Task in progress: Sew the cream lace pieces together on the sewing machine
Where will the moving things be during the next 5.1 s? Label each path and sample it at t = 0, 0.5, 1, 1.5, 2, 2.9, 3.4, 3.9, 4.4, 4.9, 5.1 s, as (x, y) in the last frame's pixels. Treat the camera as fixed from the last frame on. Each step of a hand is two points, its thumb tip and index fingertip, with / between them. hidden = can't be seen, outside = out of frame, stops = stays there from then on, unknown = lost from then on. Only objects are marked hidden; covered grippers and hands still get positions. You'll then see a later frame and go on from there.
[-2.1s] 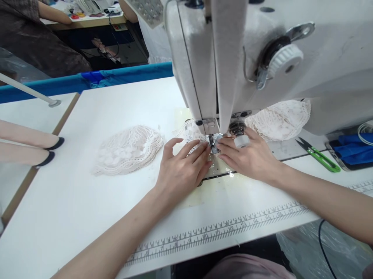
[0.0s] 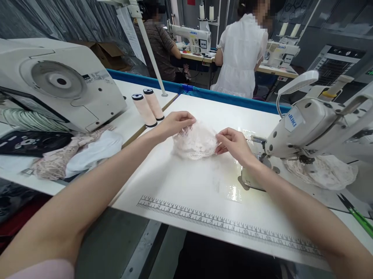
cream lace piece: (196, 141) (206, 140) (213, 141) (210, 139) stops
cream lace piece: (322, 170) (322, 170) (322, 170) (309, 161) (291, 193) (253, 199) (256, 202) (256, 202) (259, 201) (258, 205) (256, 212)
left hand: (200, 124)/(196, 127) (208, 125)/(209, 125) (214, 151)/(217, 133) (239, 172)/(258, 167) (280, 195)/(295, 185) (268, 174)/(266, 175) (267, 175)/(269, 176) (266, 175)/(268, 177) (274, 179)/(275, 178) (269, 182)/(279, 185) (269, 186)/(270, 191)
right hand: (217, 136)/(219, 140) (225, 140)/(225, 145) (232, 145)/(230, 142) (318, 177)/(317, 174) (314, 204)/(314, 204) (275, 180)/(275, 180) (277, 181)/(274, 172) (279, 181)/(275, 178) (285, 185)/(278, 185) (279, 198)/(285, 208) (284, 190)/(281, 195)

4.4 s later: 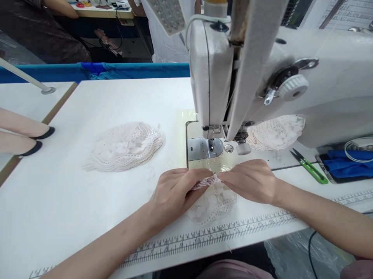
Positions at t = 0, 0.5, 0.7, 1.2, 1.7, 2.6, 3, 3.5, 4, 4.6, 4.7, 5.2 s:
cream lace piece: (212, 198) (214, 202) (213, 213) (218, 188) (215, 177) (216, 171) (216, 169) (211, 160) (217, 154) (217, 152) (217, 153) (212, 159)
left hand: (209, 180)/(211, 177) (205, 184)/(219, 183) (211, 185)/(216, 188) (213, 179)/(218, 170) (215, 176)/(217, 161) (216, 173)/(218, 158) (215, 169)/(216, 154) (210, 190)/(205, 181) (212, 165)/(211, 160) (211, 158)/(197, 173) (210, 162)/(197, 178) (205, 177)/(219, 168)
right hand: (227, 179)/(218, 183) (224, 196)/(234, 202) (224, 188)/(224, 193) (217, 156)/(218, 159) (220, 162)/(221, 155) (222, 158)/(220, 151) (222, 154)/(219, 147) (228, 179)/(226, 176) (230, 159)/(221, 158) (230, 152)/(220, 152) (229, 155)/(219, 155) (226, 169)/(222, 174)

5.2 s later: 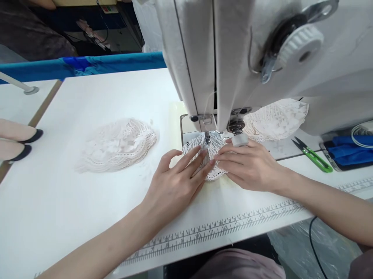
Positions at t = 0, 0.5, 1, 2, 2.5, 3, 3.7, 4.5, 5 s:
cream lace piece: (209, 153) (208, 151) (207, 144) (205, 146) (205, 144) (200, 135) (198, 135) (195, 130) (195, 128)
left hand: (203, 172)/(216, 162) (203, 167)/(216, 157) (202, 157)/(212, 149) (204, 170)/(216, 163) (203, 167)/(216, 159) (206, 161)/(213, 151) (209, 169)/(212, 153) (210, 164)/(210, 146) (203, 159)/(200, 140)
right hand: (224, 163)/(220, 168) (225, 158)/(219, 163) (224, 148)/(216, 153) (220, 158)/(218, 163) (221, 154)/(217, 159) (218, 151)/(215, 151) (218, 157)/(214, 149) (216, 152)/(215, 147) (220, 150)/(214, 146)

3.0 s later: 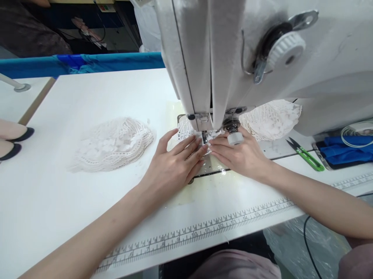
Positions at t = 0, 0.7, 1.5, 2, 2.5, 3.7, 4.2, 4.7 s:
cream lace piece: (196, 135) (195, 135) (192, 130) (192, 128) (202, 165) (210, 164) (210, 161) (206, 152)
left hand: (203, 161)/(210, 150) (206, 169)/(208, 152) (206, 163)/(206, 146) (199, 159)/(197, 140) (196, 160)/(205, 150) (209, 167)/(211, 152) (211, 168)/(210, 149) (203, 170)/(206, 165)
right hand: (214, 150)/(211, 151) (214, 156)/(211, 149) (212, 152)/(212, 147) (216, 149)/(211, 145) (211, 159)/(207, 157) (214, 152)/(214, 146) (216, 150)/(213, 146) (213, 169)/(211, 154)

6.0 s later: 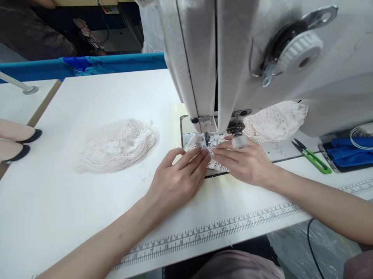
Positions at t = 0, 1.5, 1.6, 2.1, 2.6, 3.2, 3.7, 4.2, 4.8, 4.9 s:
cream lace piece: (210, 151) (205, 140) (205, 140) (203, 137) (198, 130) (185, 147) (199, 179) (202, 173) stops
left hand: (205, 166)/(212, 156) (209, 172)/(212, 159) (208, 173)/(212, 158) (208, 166)/(209, 152) (207, 159)/(208, 142) (210, 177)/(216, 164) (201, 159)/(198, 163) (216, 172)/(206, 173) (206, 170)/(194, 180) (202, 172)/(192, 187)
right hand: (223, 155)/(216, 158) (225, 155)/(214, 155) (226, 155)/(213, 155) (226, 151)/(214, 150) (225, 149)/(212, 147) (233, 144)/(219, 147) (211, 179)/(207, 163) (218, 171)/(215, 160) (217, 170)/(216, 170) (217, 169)/(216, 170)

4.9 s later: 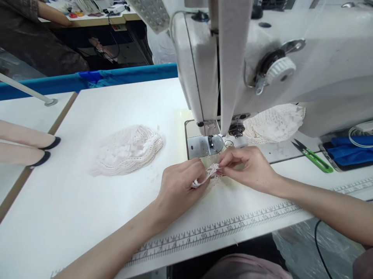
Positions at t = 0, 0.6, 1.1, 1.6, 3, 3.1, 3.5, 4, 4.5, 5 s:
cream lace piece: (209, 174) (207, 175) (208, 182) (209, 188) (200, 160) (200, 160) (201, 159) (200, 157) (198, 154) (205, 149)
left hand: (207, 172)/(198, 186) (198, 173)/(201, 181) (200, 177)/(206, 182) (200, 179)/(213, 178) (216, 171)/(216, 154) (216, 169)/(216, 153) (215, 169)/(219, 153) (215, 167)/(216, 152) (210, 178)/(207, 172) (190, 151)/(202, 152)
right hand: (221, 169)/(219, 170) (220, 171)/(217, 171) (226, 171)/(222, 178) (224, 178)/(225, 186) (227, 154)/(219, 153) (227, 154)/(220, 153) (228, 154)/(220, 153) (228, 154)/(220, 151) (227, 155)/(219, 157) (221, 151)/(218, 153)

